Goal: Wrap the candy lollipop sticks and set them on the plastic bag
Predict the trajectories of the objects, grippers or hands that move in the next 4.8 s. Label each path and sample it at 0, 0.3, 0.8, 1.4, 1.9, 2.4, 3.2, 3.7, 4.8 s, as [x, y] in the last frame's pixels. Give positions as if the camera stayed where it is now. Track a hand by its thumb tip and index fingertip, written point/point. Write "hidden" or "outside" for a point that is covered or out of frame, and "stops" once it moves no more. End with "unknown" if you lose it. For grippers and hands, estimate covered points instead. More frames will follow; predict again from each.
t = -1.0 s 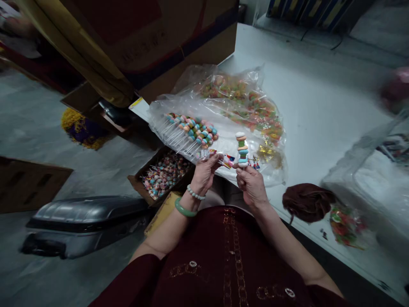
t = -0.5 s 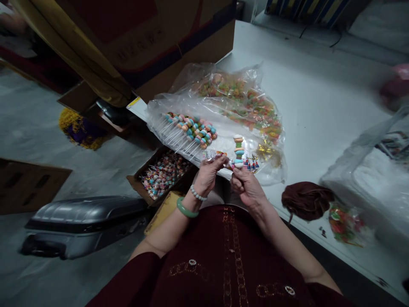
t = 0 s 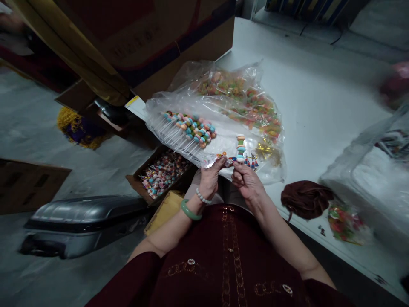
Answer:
colorful candy lollipop stick: [241, 151] [246, 151] [249, 163] [234, 168] [233, 166] [230, 170] [230, 170] [225, 173] [220, 167]
clear printed candy wrapper: [219, 161] [223, 161] [216, 156] [215, 156] [214, 154] [210, 155] [214, 159] [213, 156] [214, 151]
left hand: [226, 158]/[223, 158] [228, 159]/[225, 160] [211, 150]/[214, 153] [211, 149]/[212, 152] [210, 148]/[207, 150] [217, 155]/[214, 155] [219, 157]/[216, 158] [221, 157]/[222, 161] [217, 154]/[223, 158]
right hand: [231, 162]/[235, 167] [233, 158]/[243, 169] [251, 175]/[250, 184] [246, 180]/[240, 180] [245, 179]/[241, 178] [236, 183]/[236, 188] [236, 180]/[234, 185] [228, 184]/[226, 188] [222, 177]/[225, 180]

